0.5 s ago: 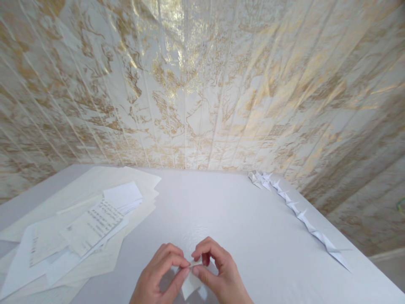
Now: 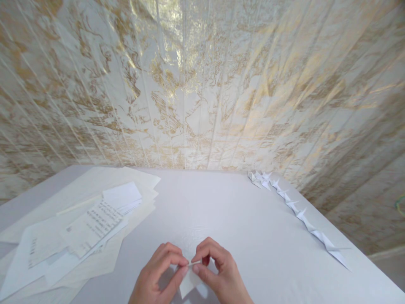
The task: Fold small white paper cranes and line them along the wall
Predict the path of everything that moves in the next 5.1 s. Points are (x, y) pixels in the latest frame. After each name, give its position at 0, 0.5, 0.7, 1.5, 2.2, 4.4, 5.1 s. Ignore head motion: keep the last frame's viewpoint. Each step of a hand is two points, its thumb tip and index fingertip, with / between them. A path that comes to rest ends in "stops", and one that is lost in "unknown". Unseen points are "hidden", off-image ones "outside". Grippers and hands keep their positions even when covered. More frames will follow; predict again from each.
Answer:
small white origami paper: (190, 280) (187, 283) (185, 284) (194, 252) (191, 258) (201, 254) (202, 257)
right hand: (191, 266)/(193, 270) (193, 264)/(192, 267) (194, 266)/(191, 273) (197, 263)/(197, 280) (196, 265)/(191, 268) (201, 238)/(203, 252) (216, 265)/(204, 264)

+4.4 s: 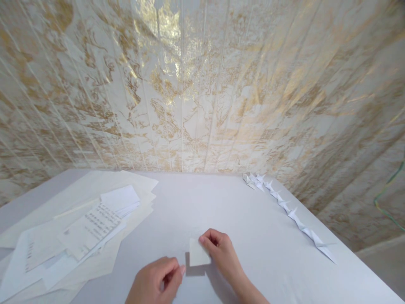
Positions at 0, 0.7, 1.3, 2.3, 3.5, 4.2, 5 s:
small white origami paper: (199, 253) (199, 256) (193, 257) (193, 258) (195, 256) (194, 254) (193, 262)
right hand: (198, 237)/(200, 251) (212, 262)/(201, 262) (198, 255)/(198, 256) (197, 254)/(197, 253) (208, 250)/(198, 242) (199, 266)/(196, 236) (205, 262)/(193, 252)

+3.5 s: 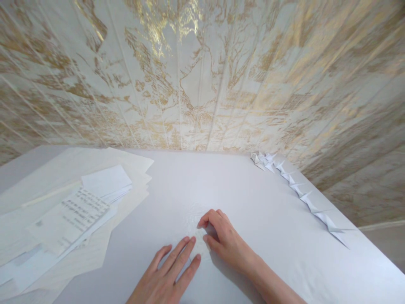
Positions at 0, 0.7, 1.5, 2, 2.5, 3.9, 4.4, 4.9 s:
small white origami paper: (199, 245) (197, 243) (196, 254) (195, 247) (196, 247) (198, 244) (200, 246) (197, 245)
left hand: (181, 281)/(199, 259) (182, 286)/(199, 250) (183, 262)/(199, 250) (189, 248)/(189, 259) (191, 247)/(189, 259) (189, 244)/(194, 244) (191, 244)/(195, 245) (185, 250)/(193, 246)
right hand: (213, 239)/(202, 231) (204, 255)/(200, 224) (210, 253)/(196, 245) (206, 255)/(203, 259) (204, 251)/(202, 255) (207, 252)/(198, 244) (218, 255)/(201, 241) (210, 255)/(197, 240)

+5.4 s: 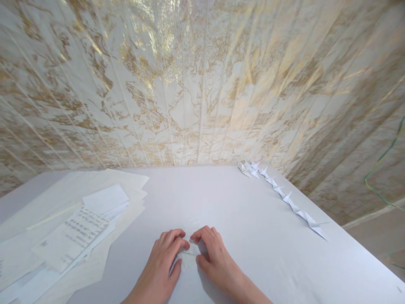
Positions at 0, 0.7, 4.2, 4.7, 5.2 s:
small white origami paper: (192, 252) (188, 256) (182, 255) (185, 253) (189, 241)
right hand: (207, 261)/(193, 245) (203, 259)/(194, 258) (194, 255)/(188, 249) (205, 255)/(185, 243) (193, 251)/(185, 233)

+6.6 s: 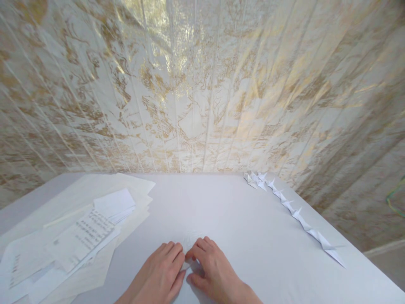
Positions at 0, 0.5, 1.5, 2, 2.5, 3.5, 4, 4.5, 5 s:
left hand: (178, 269)/(184, 268) (180, 260)/(179, 272) (178, 256)/(180, 267) (178, 256)/(182, 265) (179, 258)/(182, 262) (177, 260)/(183, 262) stops
right hand: (193, 274)/(186, 264) (195, 259)/(191, 264) (193, 258)/(192, 260) (194, 256)/(192, 259) (193, 262)/(187, 258) (195, 258)/(187, 258) (195, 262)/(187, 257) (204, 266)/(188, 256) (197, 263)/(187, 255)

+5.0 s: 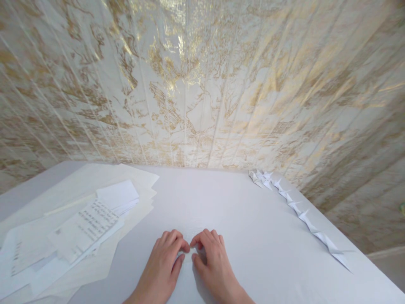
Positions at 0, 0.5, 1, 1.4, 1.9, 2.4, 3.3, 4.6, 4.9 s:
small white origami paper: (190, 253) (188, 254) (190, 256) (190, 254) (191, 255) (187, 259) (189, 246) (186, 235) (184, 232)
left hand: (180, 255)/(188, 258) (177, 258)/(187, 257) (183, 263)/(188, 262) (185, 262)/(189, 258) (189, 252)/(186, 261) (185, 252)/(179, 266) (197, 257)/(193, 249) (190, 218)/(183, 228) (184, 217)/(181, 227)
right hand: (202, 259)/(192, 251) (195, 259)/(188, 252) (202, 259)/(191, 255) (200, 256)/(190, 256) (195, 251)/(194, 260) (188, 262)/(194, 262) (193, 254)/(199, 272) (187, 221)/(192, 230) (186, 223)/(192, 233)

